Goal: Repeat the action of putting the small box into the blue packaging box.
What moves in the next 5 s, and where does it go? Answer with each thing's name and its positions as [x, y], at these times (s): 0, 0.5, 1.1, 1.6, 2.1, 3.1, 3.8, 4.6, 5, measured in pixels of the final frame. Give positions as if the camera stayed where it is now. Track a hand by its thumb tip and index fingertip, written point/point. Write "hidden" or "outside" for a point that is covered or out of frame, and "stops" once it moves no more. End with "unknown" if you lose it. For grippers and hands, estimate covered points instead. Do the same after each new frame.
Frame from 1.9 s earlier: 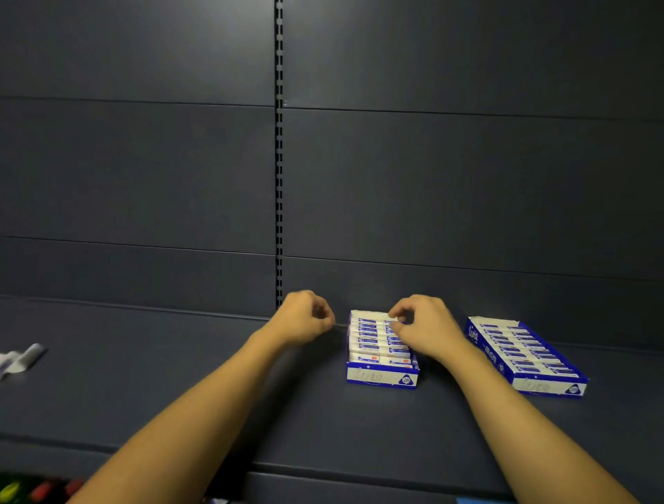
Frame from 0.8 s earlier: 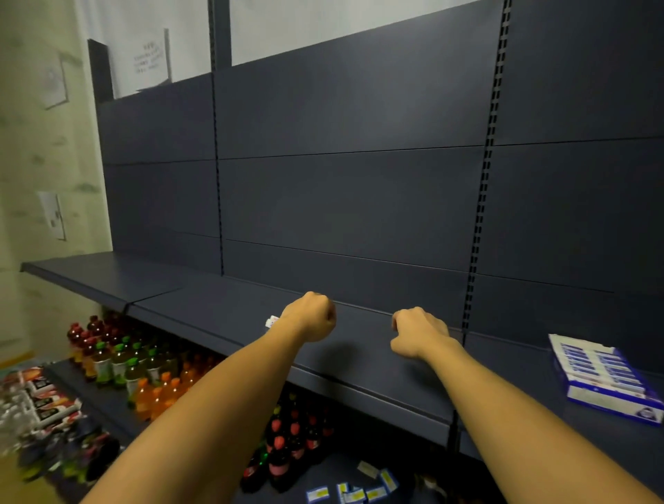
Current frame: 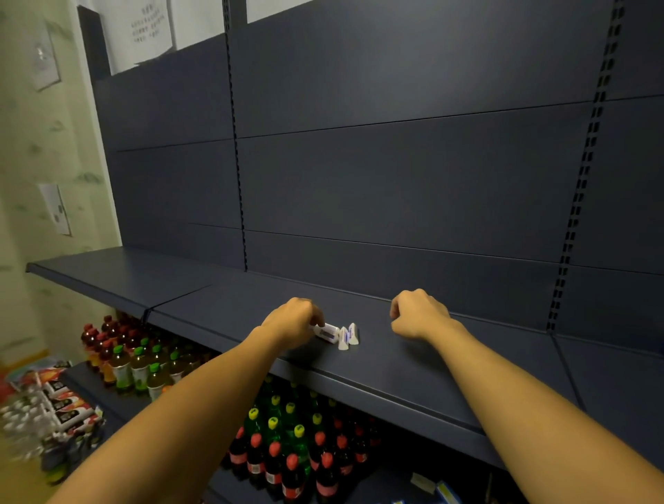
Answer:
small white eraser box: [354, 334] [354, 334] [354, 334] [355, 336] [371, 328] [491, 356] outside outside outside
small white eraser box: [329, 329] [330, 332] [321, 323] [315, 316] [330, 307] [420, 326] [582, 381] outside outside
left hand: [309, 329]/[321, 323] [320, 336]/[328, 327] [308, 328]/[315, 320] [306, 321]/[311, 312] [320, 314]/[326, 305] [409, 330]/[416, 322] [563, 382]/[570, 370] outside outside
right hand: [403, 323]/[394, 319] [386, 321]/[377, 324] [347, 325]/[362, 335] [356, 340]/[362, 339] [377, 333]/[373, 330] [506, 369]/[496, 367] outside outside outside

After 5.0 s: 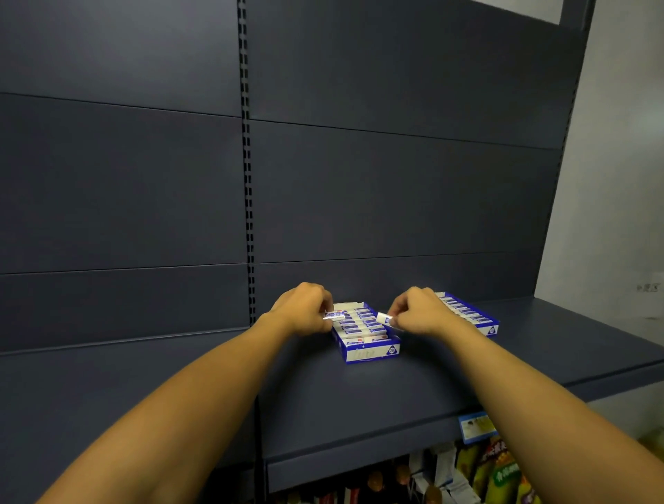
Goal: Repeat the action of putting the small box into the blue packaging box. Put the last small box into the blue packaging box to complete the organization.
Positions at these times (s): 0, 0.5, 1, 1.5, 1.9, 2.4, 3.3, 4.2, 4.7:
small white eraser box: [386, 320] [391, 312] [386, 316] [382, 324] [381, 334] [380, 336] [382, 337] hidden hidden
small white eraser box: [334, 316] [356, 326] [359, 338] [359, 340] [356, 339] [356, 339] [356, 339] hidden hidden
left hand: [332, 324]/[329, 312] [350, 331]/[346, 319] [354, 337]/[349, 328] [352, 337]/[348, 329] [349, 324]/[344, 317] [333, 314]/[328, 315] [268, 329]/[264, 334] outside outside
right hand: [395, 322]/[389, 321] [398, 312]/[391, 314] [389, 315]/[383, 316] [383, 324]/[378, 321] [381, 333]/[379, 329] [381, 334]/[378, 329] [344, 310]/[340, 302] [206, 370]/[193, 364] [74, 417]/[65, 417]

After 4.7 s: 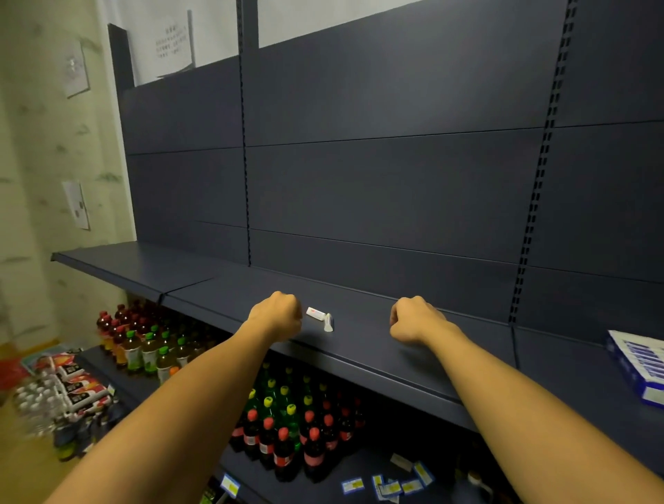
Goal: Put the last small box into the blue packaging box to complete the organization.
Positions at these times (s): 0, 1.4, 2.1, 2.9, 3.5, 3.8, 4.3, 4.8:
small white eraser box: [315, 314] [312, 315] [306, 305] [306, 298] [359, 306] [406, 318] [507, 353] [596, 369]
small white eraser box: [328, 323] [328, 323] [327, 322] [325, 312] [393, 327] [453, 349] [613, 411] outside
left hand: [291, 319]/[294, 320] [305, 310]/[307, 311] [295, 311]/[301, 305] [295, 301]/[301, 297] [347, 309]/[352, 304] [392, 321]/[396, 313] [487, 357]/[491, 347] [577, 370]/[579, 361]
right hand: [404, 329]/[396, 329] [350, 301]/[346, 303] [322, 316]/[342, 319] [329, 322]/[328, 316] [401, 336]/[399, 331] [465, 361]/[463, 354] [634, 430]/[626, 418] outside

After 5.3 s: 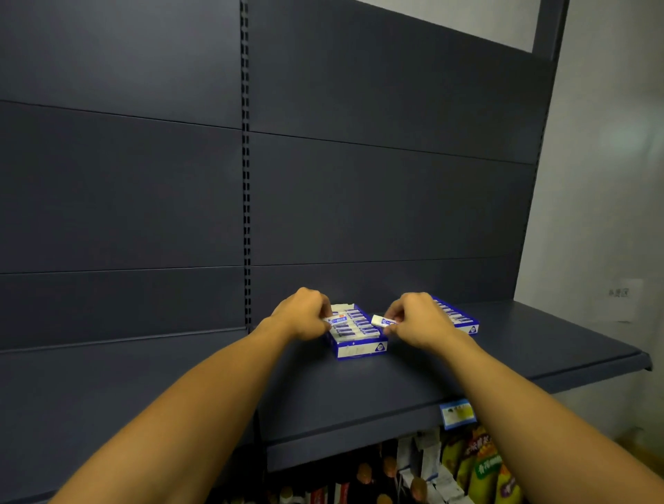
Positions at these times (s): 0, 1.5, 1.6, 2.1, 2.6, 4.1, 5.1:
small white eraser box: [335, 320] [344, 339] stops
small white eraser box: [384, 322] [366, 331] [366, 331] [366, 337] [373, 336] stops
blue packaging box: [453, 317] [453, 317] [453, 317] [453, 317] [453, 317] [440, 317] [407, 321]
left hand: [328, 325]/[327, 317] [341, 334]/[341, 331] [342, 334]/[341, 331] [341, 333]/[340, 333] [318, 309]/[319, 310] [319, 321]/[321, 326] [341, 312]/[344, 320]
right hand: [384, 331]/[386, 323] [373, 332]/[369, 324] [374, 333]/[368, 326] [371, 336]/[370, 332] [392, 287]/[389, 284] [457, 309]/[456, 305] [426, 311]/[424, 314]

